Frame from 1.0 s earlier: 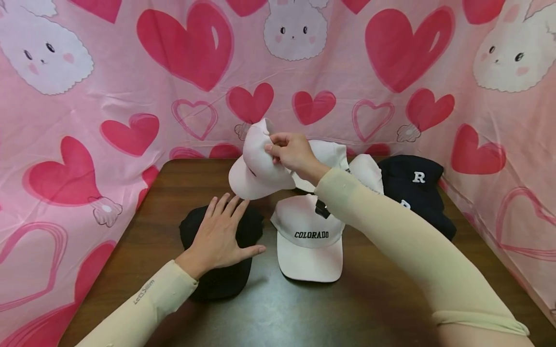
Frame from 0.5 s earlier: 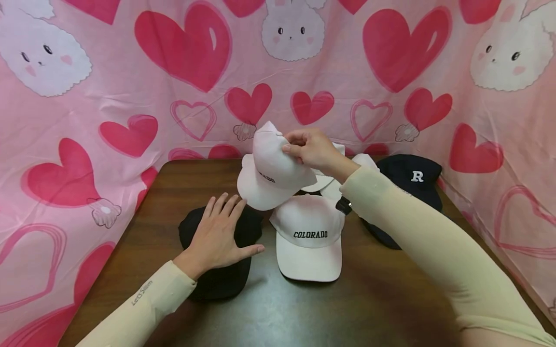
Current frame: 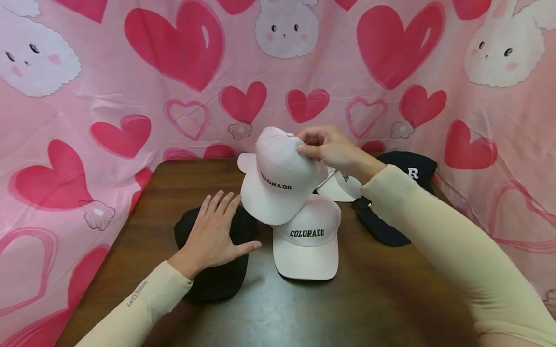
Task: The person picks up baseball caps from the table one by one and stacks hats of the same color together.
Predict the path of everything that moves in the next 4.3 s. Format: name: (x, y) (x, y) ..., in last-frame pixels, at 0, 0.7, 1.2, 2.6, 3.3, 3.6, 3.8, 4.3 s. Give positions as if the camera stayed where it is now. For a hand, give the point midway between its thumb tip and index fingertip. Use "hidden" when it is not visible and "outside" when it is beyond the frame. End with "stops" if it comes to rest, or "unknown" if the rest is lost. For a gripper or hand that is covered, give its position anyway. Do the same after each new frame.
white Colorado baseball cap: (281, 176) (301, 197) (308, 216) (306, 232) (303, 239) stops
right hand: (294, 147) (318, 165) (325, 184) (311, 204) (306, 210) (305, 209) stops

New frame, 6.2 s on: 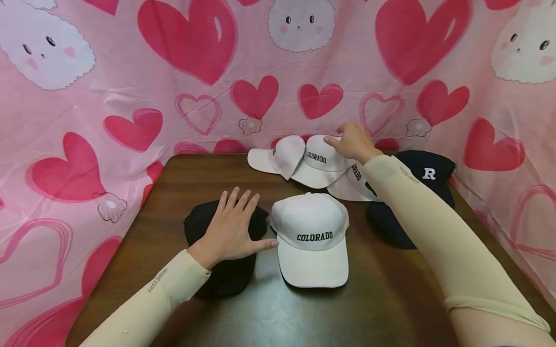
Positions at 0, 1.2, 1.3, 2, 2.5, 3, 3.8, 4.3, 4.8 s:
white Colorado baseball cap: (321, 161) (318, 164) (319, 164) (327, 165) (339, 154) (348, 148) (341, 157) (332, 178) (327, 200)
right hand: (332, 134) (335, 143) (336, 142) (338, 138) (346, 122) (355, 112) (354, 117) (345, 138) (338, 163)

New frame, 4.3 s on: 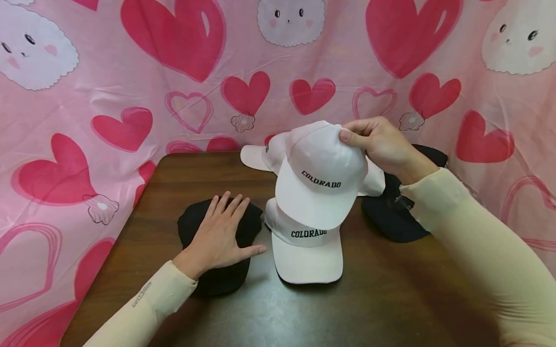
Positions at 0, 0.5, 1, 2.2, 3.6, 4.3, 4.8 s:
white Colorado baseball cap: (321, 173) (318, 197) (313, 214) (310, 237) (305, 237) (304, 234) (300, 237)
right hand: (336, 133) (329, 159) (320, 177) (309, 201) (299, 208) (289, 220) (285, 225)

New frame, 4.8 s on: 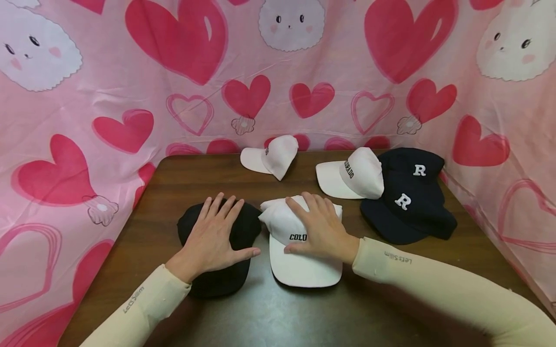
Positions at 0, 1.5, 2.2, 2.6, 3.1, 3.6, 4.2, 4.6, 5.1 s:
right hand: (286, 226) (314, 194) (348, 170) (367, 159) (381, 159) (379, 163) (374, 155) (370, 141) (370, 130)

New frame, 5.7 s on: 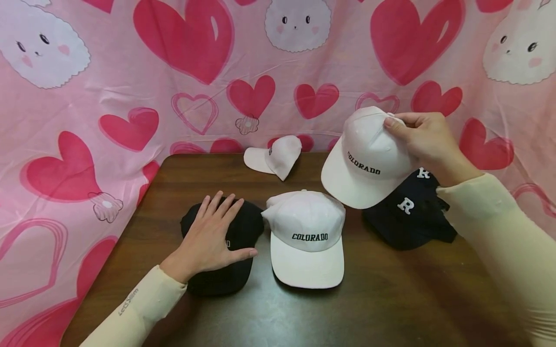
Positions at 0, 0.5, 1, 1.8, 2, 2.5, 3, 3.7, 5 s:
white Colorado baseball cap: (367, 158) (354, 168) (336, 188) (315, 215) (312, 221) (308, 236) stops
right hand: (385, 117) (371, 124) (352, 144) (322, 176) (318, 182) (310, 196) (310, 200) (305, 208) (303, 213)

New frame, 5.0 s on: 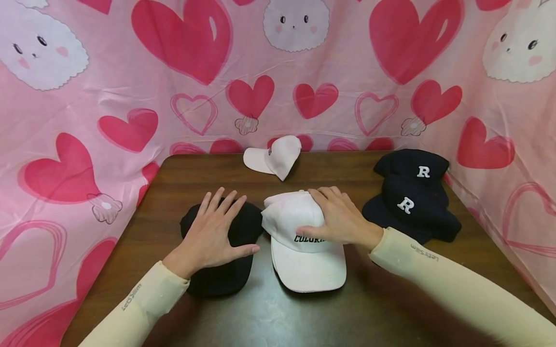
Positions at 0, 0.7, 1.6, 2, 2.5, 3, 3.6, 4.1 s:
right hand: (302, 213) (306, 188) (302, 151) (300, 147) (293, 149) (288, 155) (288, 160) (296, 164)

